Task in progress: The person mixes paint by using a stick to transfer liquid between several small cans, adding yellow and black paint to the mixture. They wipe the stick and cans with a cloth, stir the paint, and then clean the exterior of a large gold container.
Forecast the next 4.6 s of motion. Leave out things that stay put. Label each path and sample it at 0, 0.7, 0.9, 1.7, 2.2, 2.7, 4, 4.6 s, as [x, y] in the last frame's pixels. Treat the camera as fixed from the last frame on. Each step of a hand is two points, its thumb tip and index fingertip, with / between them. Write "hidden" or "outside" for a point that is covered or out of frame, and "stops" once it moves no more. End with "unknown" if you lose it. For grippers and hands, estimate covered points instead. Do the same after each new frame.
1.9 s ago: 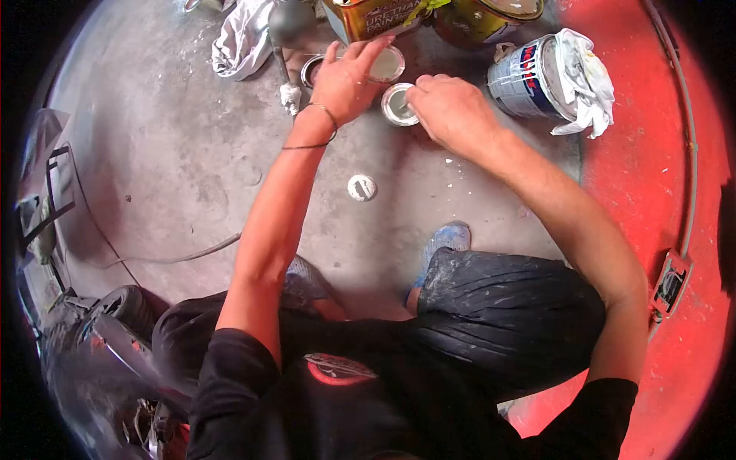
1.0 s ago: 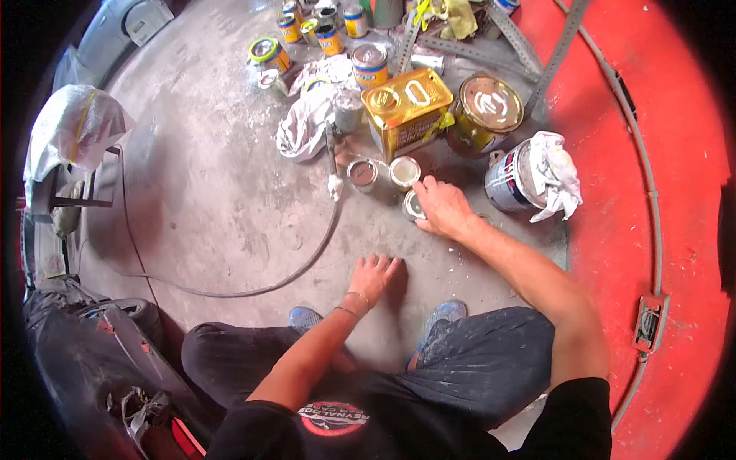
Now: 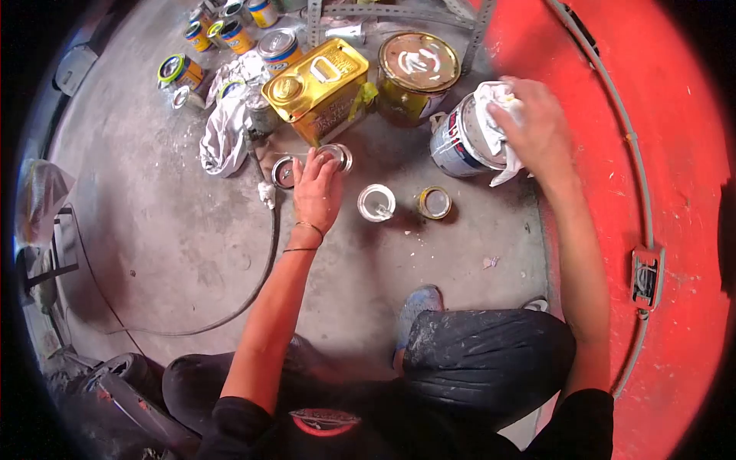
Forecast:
white cloth rag: [497, 124] [591, 82] [609, 37] [527, 65] [444, 134] [408, 136] [505, 53] [509, 48]
small can of dark red paint: [285, 172] [285, 172] [285, 172] [285, 172] [285, 172] [285, 172] [291, 170] [410, 141]
left hand: [336, 173]/[338, 163] [342, 171]/[335, 160] [344, 172]/[334, 161] [343, 166]/[413, 113] [332, 140]/[388, 107] [400, 156]/[380, 117] [302, 188]/[286, 151] [402, 161]/[414, 114]
right hand: [496, 108]/[509, 80] [607, 54]/[608, 41] unknown

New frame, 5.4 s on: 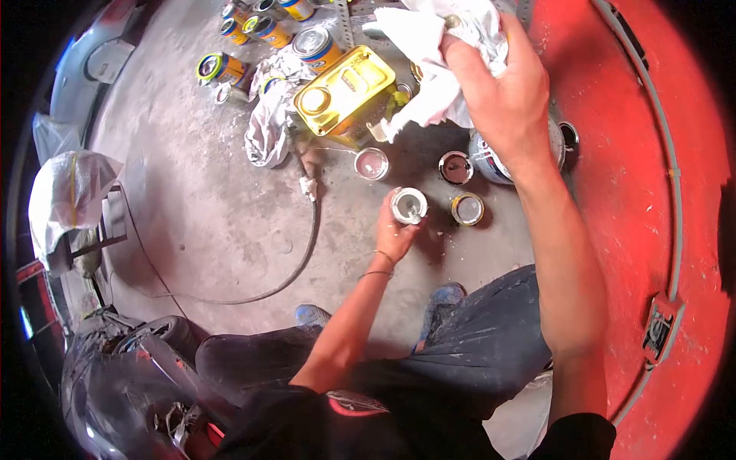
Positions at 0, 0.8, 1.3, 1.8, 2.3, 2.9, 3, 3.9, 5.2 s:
white cloth rag: [435, 60] [442, 62] [466, 31] [434, 53] [388, 48] [408, 90] [397, 96] [320, 249] [329, 200]
large rectangular gold can: [346, 97] [346, 97] [346, 97] [326, 119] [314, 151] [318, 171] [314, 191] [313, 310] [328, 254]
small silver paint can: [371, 164] [390, 174] [402, 175] stops
small yellow-labelled can with white rim: [408, 207] [423, 205] [423, 205] [423, 205] [423, 205] [423, 205] [423, 205] [423, 205] hidden
small round can lid: [371, 163] [391, 172] [402, 173] stops
left hand: [418, 224]/[400, 187] [407, 188]/[384, 164] [349, 142]/[289, 116] [337, 151]/[290, 125] [297, 189]/[265, 146] [308, 161]/[336, 147] [298, 194]/[314, 170] [312, 339]/[280, 290] [341, 244]/[314, 228]
right hand: [457, 43]/[463, 14] [459, 43]/[470, 16] [483, 14]/[461, 14] [453, 35]/[433, 40] [402, 30]/[385, 44] [427, 41]/[388, 61] [406, 59]/[381, 78] [310, 244]/[305, 247] [329, 193]/[329, 190]

